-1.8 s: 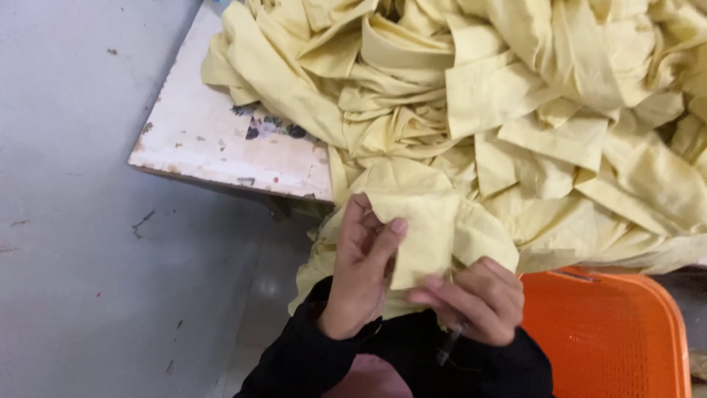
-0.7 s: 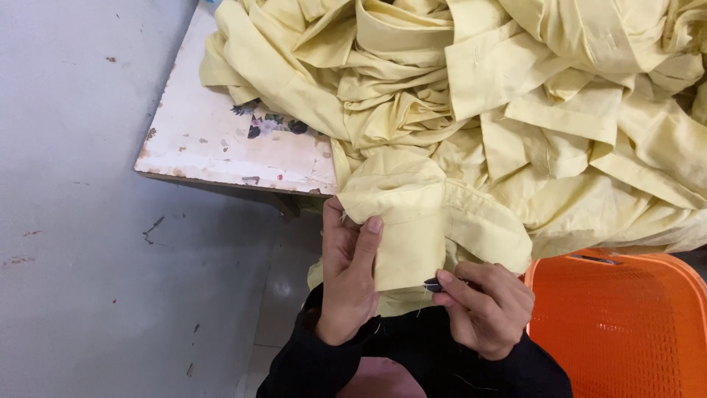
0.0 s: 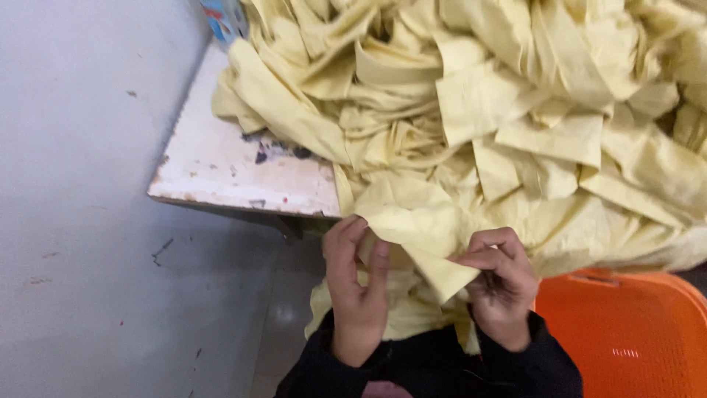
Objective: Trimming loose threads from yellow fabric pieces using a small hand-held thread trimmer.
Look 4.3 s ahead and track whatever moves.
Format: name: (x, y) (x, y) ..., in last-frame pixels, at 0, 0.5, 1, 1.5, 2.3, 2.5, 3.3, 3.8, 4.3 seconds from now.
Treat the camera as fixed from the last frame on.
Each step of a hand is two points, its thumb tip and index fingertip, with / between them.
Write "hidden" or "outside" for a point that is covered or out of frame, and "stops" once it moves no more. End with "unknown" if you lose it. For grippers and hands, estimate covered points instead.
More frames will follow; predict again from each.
yellow fabric garment: (414, 254) (445, 261) (420, 268) (424, 255) (426, 256) (426, 260) (427, 243) (439, 268) (424, 270)
black thread trimmer: (492, 282) (549, 216) (475, 290) (515, 235) (477, 268) (509, 272) (549, 243) (524, 235) (482, 278)
left hand: (380, 247)/(370, 224) (425, 280)/(426, 279) (420, 268)/(434, 264) (376, 257)/(385, 233) (420, 278)/(423, 262) (410, 273)/(410, 277) (347, 195)/(307, 185) (399, 218)/(394, 197) (418, 239)/(436, 235)
right hand: (460, 265)/(457, 262) (509, 198)/(504, 236) (423, 285)/(431, 238) (483, 235)/(480, 231) (453, 252)/(449, 265) (482, 268)/(469, 261) (501, 233)/(514, 260) (489, 234)/(476, 232) (439, 273)/(440, 249)

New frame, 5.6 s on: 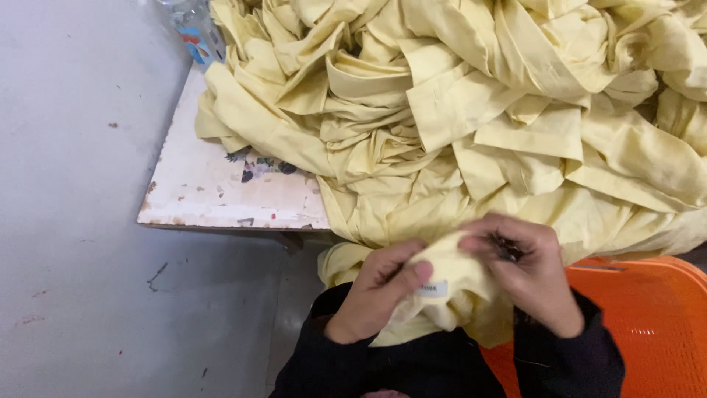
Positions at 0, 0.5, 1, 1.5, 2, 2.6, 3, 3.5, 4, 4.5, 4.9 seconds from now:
yellow fabric garment: (442, 287) (428, 287) (431, 269) (442, 268) (455, 303) (438, 302) (436, 298) (437, 286) stops
black thread trimmer: (508, 248) (480, 319) (518, 252) (570, 255) (559, 270) (492, 313) (587, 321) (514, 302) (492, 291) (469, 297) (460, 298)
left hand: (430, 268)/(446, 272) (435, 271)/(438, 282) (386, 254)/(397, 239) (390, 283)/(395, 219) (455, 292)/(451, 295) (453, 282)/(449, 276) (446, 273)/(429, 277) (427, 282)/(425, 296) (424, 289)/(425, 303) stops
right hand: (469, 247)/(457, 233) (455, 284)/(454, 278) (481, 240)/(488, 194) (518, 251)/(518, 258) (512, 263)/(496, 229) (467, 267)/(456, 258) (564, 345)/(537, 294) (477, 302)/(483, 277) (467, 293)/(492, 271) (456, 306)/(466, 284) (453, 304)/(463, 292)

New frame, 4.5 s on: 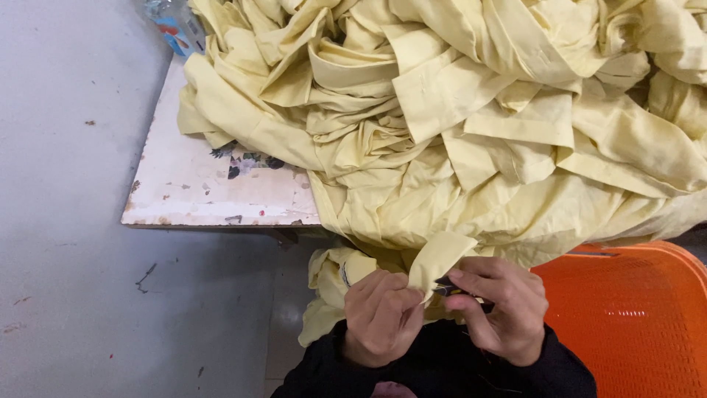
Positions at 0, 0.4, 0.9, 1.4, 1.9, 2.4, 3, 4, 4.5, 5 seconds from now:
yellow fabric garment: (425, 282) (424, 282) (431, 297) (433, 304) (432, 301) (427, 295) (440, 299) (411, 319) (457, 217) (516, 283)
black thread trimmer: (458, 291) (450, 292) (582, 253) (497, 287) (537, 278) (518, 286) (553, 294) outside (454, 307) outside
left hand: (415, 282)/(415, 298) (415, 283)/(415, 299) (423, 283)/(395, 289) (424, 279)/(390, 283) (423, 278)/(387, 283) (409, 266)/(401, 250) (429, 283)/(446, 275) (418, 124)/(360, 225) unknown
right hand: (446, 300)/(455, 277) (443, 299)/(453, 286) (530, 227)/(535, 243) (491, 296)/(490, 271) (527, 285)/(521, 263) (483, 285)/(481, 293) (499, 265)/(497, 262) (689, 102)/outside (392, 281)/(466, 303) outside

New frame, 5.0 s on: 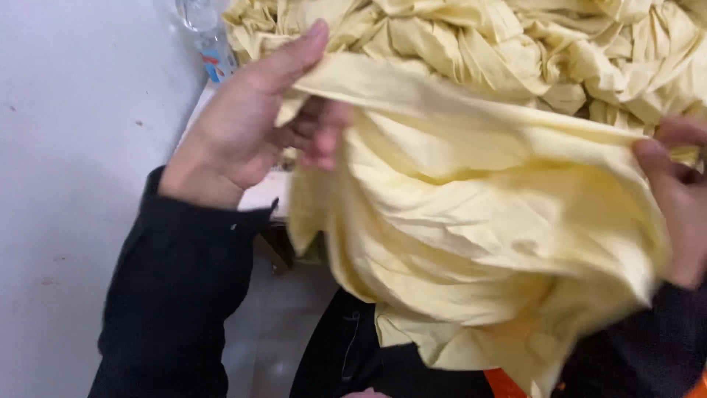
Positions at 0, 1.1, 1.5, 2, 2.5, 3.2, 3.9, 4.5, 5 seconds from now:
yellow fabric garment: (486, 210) (433, 253) (408, 258) (370, 254) (379, 231) (385, 237) (389, 248) (392, 247) (363, 269)
black thread trimmer: (694, 160) (597, 177) (568, 220) (402, 220) (599, 235) (658, 233) (674, 240) (660, 248) (546, 253)
left hand: (331, 30)/(336, 81) (373, 232)/(340, 226) (303, 220)/(293, 219) (349, 203)/(360, 223) (200, 142)/(201, 162) (141, 152)/(151, 156) (147, 193)/(134, 202) (162, 160)/(163, 150) (191, 222)/(198, 200)
right hand: (647, 146)/(665, 130) (553, 184)/(547, 191) (532, 223)/(530, 220) (375, 242)/(353, 199) (563, 255)/(569, 257) (625, 245)/(612, 226) (629, 212)/(631, 220) (627, 232)/(638, 213) (579, 301)/(579, 293)

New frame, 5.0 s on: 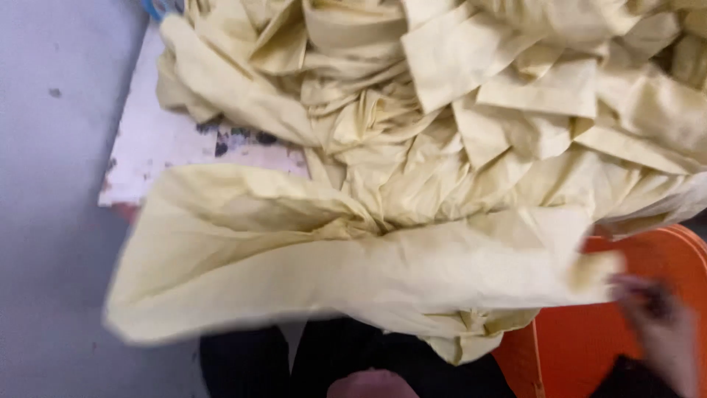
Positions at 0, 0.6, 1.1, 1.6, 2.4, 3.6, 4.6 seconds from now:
yellow fabric garment: (365, 265) (369, 295) (419, 295) (404, 288) (448, 297) (450, 290) (455, 285)
black thread trimmer: (592, 247) (471, 242) (503, 323) (471, 291) (527, 294) (564, 252) (636, 290)
left hand: (152, 219)/(156, 191) (247, 331)/(265, 284) (389, 267)/(390, 236) (354, 242)/(361, 247) (477, 291)/(472, 264) (462, 260)/(463, 253) (437, 263)/(440, 257)
right hand: (617, 291)/(617, 281) (448, 247)/(457, 224) (483, 334)/(476, 318) (440, 303)/(446, 262) (477, 296)/(477, 267) (520, 229)/(517, 227) (596, 273)/(585, 282)

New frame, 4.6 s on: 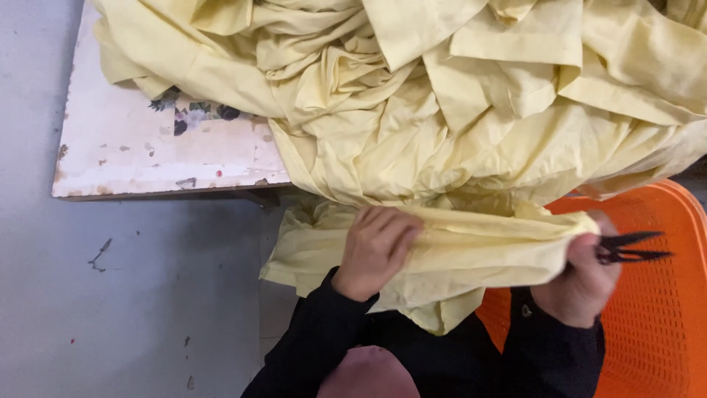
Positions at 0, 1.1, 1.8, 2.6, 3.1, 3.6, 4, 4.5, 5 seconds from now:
yellow fabric garment: (436, 254) (438, 254) (401, 267) (408, 270) (411, 268) (412, 269) (407, 268) (391, 270) (404, 283)
black thread trimmer: (624, 249) (669, 254) (446, 232) (478, 219) (468, 230) (462, 222) (458, 229) (485, 239) (517, 250)
left hand: (418, 232)/(421, 226) (357, 234)/(362, 214) (393, 229)/(403, 235) (414, 254)/(417, 238) (400, 240)/(413, 200) (401, 241)/(417, 203) (400, 241)/(413, 202) (307, 202)/(299, 186) (426, 254)/(430, 253)
right hand: (582, 233)/(570, 243) (638, 224)/(619, 240) (404, 241)/(401, 200) (431, 221)/(429, 219) (449, 236)/(454, 218) (441, 216)/(440, 210) (436, 227)/(435, 221) (448, 244)/(443, 239) (472, 256)/(468, 252)

